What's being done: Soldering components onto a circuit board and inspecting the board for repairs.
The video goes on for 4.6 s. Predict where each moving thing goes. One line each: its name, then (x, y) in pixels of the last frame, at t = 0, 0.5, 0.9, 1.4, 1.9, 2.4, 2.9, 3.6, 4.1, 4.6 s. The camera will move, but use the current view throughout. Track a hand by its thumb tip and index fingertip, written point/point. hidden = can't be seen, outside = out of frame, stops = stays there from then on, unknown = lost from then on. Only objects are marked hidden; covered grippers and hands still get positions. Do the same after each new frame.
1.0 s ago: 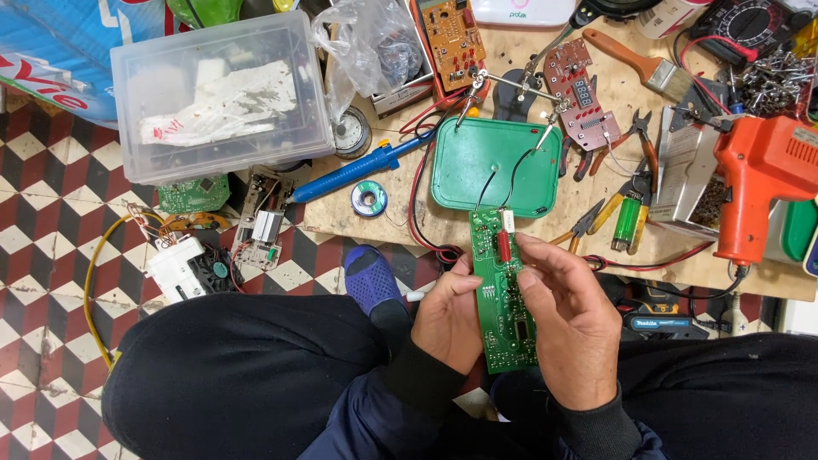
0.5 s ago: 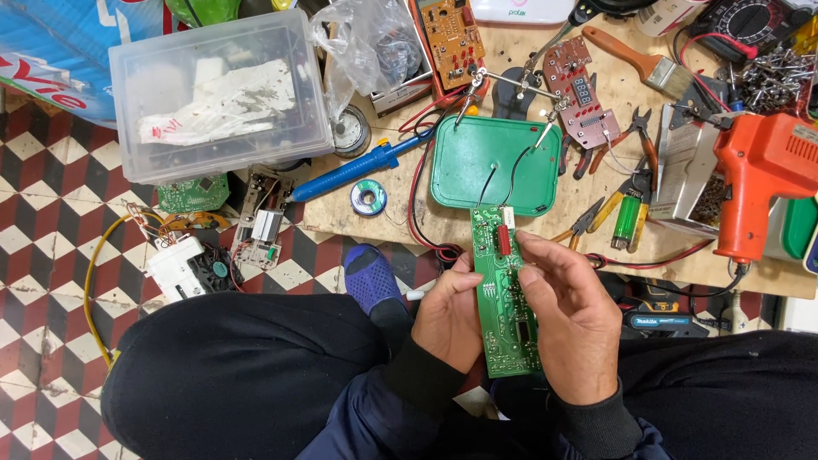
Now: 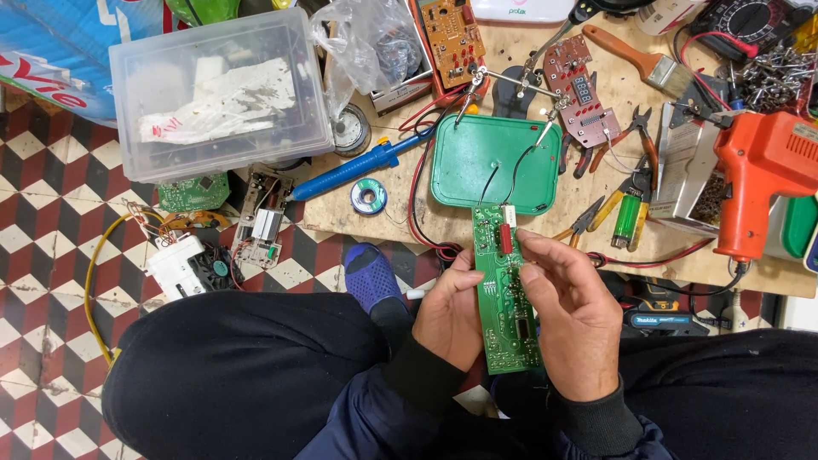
long green circuit board with two black wires: (505, 289) (503, 288) (504, 284) (500, 283) (501, 276) stops
left hand: (479, 274)/(496, 239) (480, 270)/(497, 239) (480, 271)/(494, 238) (477, 266)/(493, 242) (475, 261)/(486, 231) (479, 267)/(486, 232) (484, 270)/(480, 237) stops
right hand: (526, 273)/(528, 240) (526, 273)/(528, 239) (526, 273)/(528, 239) (532, 284)/(536, 249) (514, 299)/(513, 276) (514, 295)/(512, 277) stops

